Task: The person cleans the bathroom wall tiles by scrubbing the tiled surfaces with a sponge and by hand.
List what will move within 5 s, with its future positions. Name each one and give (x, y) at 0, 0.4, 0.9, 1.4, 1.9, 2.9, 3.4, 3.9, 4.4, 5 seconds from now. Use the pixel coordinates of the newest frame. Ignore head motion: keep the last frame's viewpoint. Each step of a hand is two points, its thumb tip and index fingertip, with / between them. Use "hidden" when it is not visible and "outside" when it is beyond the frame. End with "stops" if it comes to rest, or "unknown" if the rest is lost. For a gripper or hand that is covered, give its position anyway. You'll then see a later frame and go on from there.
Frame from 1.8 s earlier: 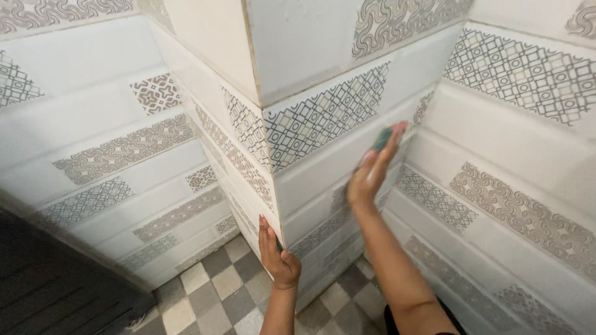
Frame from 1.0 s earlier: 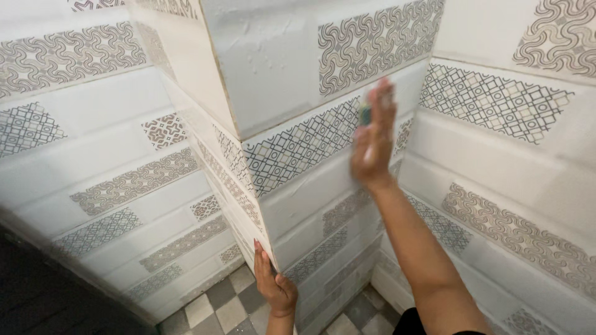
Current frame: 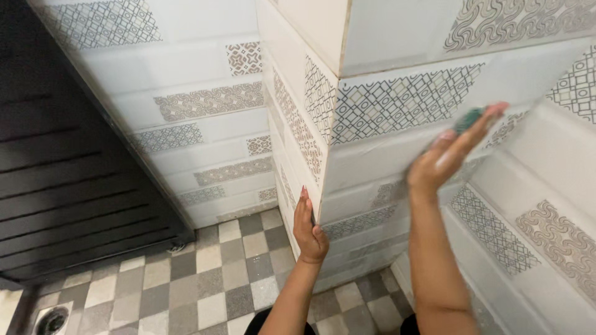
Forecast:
green and yellow sponge: (468, 120) (468, 123) (440, 152) (364, 206) (361, 227) (385, 263) (430, 150) hidden hidden hidden
left hand: (316, 225)/(309, 198) (316, 230)/(309, 202) (316, 232)/(310, 205) (315, 232)/(309, 205) (316, 231)/(308, 204) (401, 267)/(393, 237) (430, 158)/(468, 152) (401, 178)/(450, 170) (422, 201)/(462, 189) (440, 193)/(476, 176)
right hand: (438, 134)/(476, 113) (439, 139)/(472, 113) (417, 166)/(440, 141) (366, 204)/(379, 189) (365, 234)/(364, 220) (390, 260)/(373, 252) (381, 248)/(400, 219) (354, 252)/(380, 225) (358, 251)/(380, 220) (369, 250)/(388, 221)

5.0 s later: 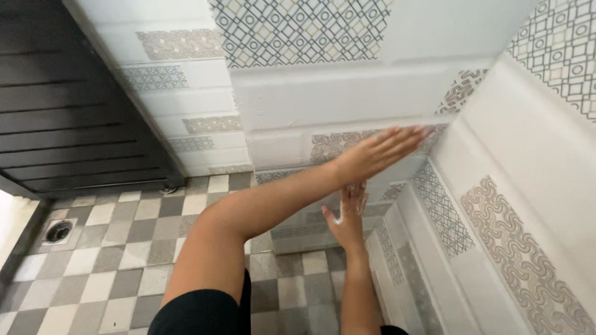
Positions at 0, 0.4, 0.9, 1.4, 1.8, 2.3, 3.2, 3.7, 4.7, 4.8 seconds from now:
green and yellow sponge: hidden (303, 73) (302, 129) (311, 130) (317, 131) (296, 157) (259, 202) (418, 156) (293, 199) (264, 207)
left hand: (392, 151)/(428, 132) (276, 77)/(302, 49) (278, 124)/(306, 118) (315, 183)/(340, 172) (303, 142)/(320, 136) (277, 193)/(300, 182) (262, 210)/(263, 199) (224, 183)/(210, 157) (240, 198)/(248, 160) (225, 200)/(246, 164)
right hand: (322, 208)/(343, 180) (309, 219)/(343, 191) (309, 216)/(345, 190) (310, 211)/(343, 192) (316, 223)/(341, 204) (278, 203)/(297, 188) (230, 216)/(264, 188) (423, 152)/(431, 142) (289, 196)/(314, 180) (260, 204)/(280, 186)

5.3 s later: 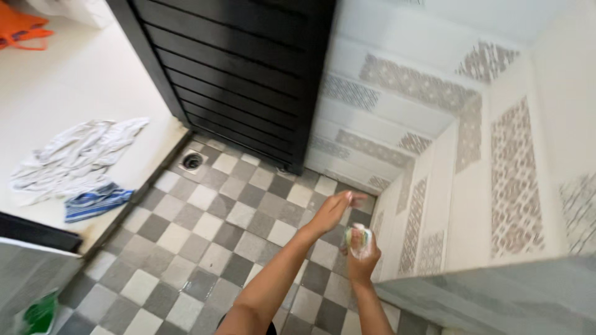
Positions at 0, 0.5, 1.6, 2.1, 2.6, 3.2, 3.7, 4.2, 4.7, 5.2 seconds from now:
green and yellow sponge: (359, 239) (239, 207) outside outside hidden outside outside outside outside hidden
left hand: (350, 195)/(364, 197) (190, 204)/(203, 203) outside outside unknown
right hand: (353, 232)/(351, 228) (229, 213)/(232, 201) outside outside outside outside outside outside outside outside

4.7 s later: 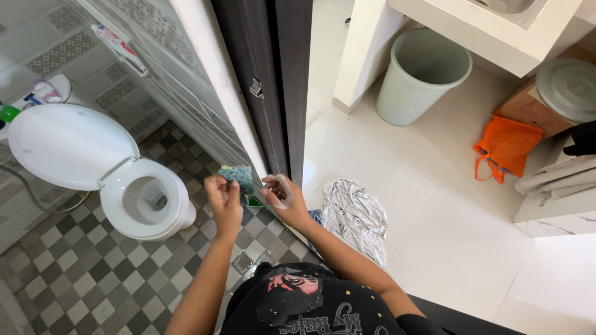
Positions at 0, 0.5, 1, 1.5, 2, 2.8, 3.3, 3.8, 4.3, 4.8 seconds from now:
green and yellow sponge: (237, 178) (174, 66) (231, 134) (291, 208) (288, 215) (229, 213) (227, 193) (31, 271) outside hidden
left hand: (235, 183)/(224, 179) (179, 79)/(160, 51) (236, 137)/(215, 120) (280, 207)/(280, 197) (279, 212)/(281, 208) (224, 222)/(218, 211) (205, 222)/(205, 214) outside outside unknown
right hand: (263, 191)/(265, 183) (280, 176)/(280, 178) (292, 189)/(290, 188) (285, 218)/(286, 207) (290, 213)/(289, 212) (221, 211)/(222, 217) (213, 200)/(219, 197) (18, 281)/(39, 278) outside unknown

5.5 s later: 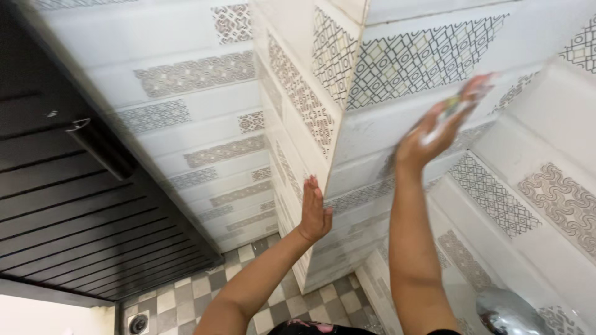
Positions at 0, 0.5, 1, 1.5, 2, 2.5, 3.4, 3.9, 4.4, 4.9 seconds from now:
green and yellow sponge: (452, 105) (375, 161) (339, 215) (311, 221) (329, 208) (314, 220) (341, 200) (340, 170) (343, 182) (346, 196)
left hand: (327, 204)/(316, 188) (319, 217)/(313, 192) (296, 252)/(284, 225) (288, 249)/(281, 230) (290, 253)/(286, 236) (292, 259)/(291, 239) (293, 266)/(291, 243) (292, 253)/(289, 236) (309, 224)/(284, 205) (309, 238)/(287, 217)
right hand: (430, 114)/(462, 95) (366, 164)/(392, 150) (318, 207)/(333, 192) (333, 207)/(348, 192) (337, 198)/(355, 188) (323, 200)/(335, 187) (327, 205)/(344, 193) (326, 186)/(335, 168) (403, 166)/(411, 144) (349, 185)/(369, 166)

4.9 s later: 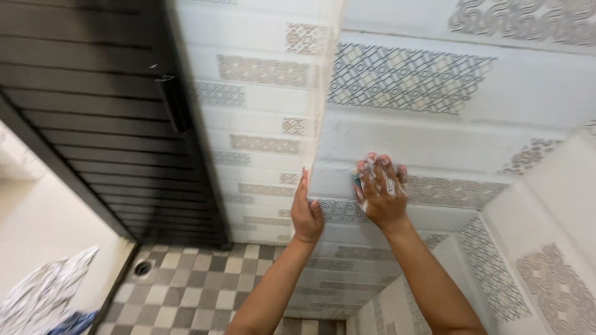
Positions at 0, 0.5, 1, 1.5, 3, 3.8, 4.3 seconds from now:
green and yellow sponge: (359, 179) (329, 184) (373, 188) (384, 213) (335, 200) (429, 237) (345, 254)
left hand: (314, 201)/(305, 179) (315, 206)/(307, 181) (304, 225)/(302, 207) (294, 237)/(296, 224) (293, 235)/(298, 226) (292, 239)/(296, 222) (267, 258)/(273, 245)
right hand: (367, 173)/(386, 156) (333, 182)/(341, 167) (370, 188)/(388, 182) (378, 219)/(402, 219) (334, 200)/(348, 189) (420, 235)/(445, 241) (338, 254)/(364, 250)

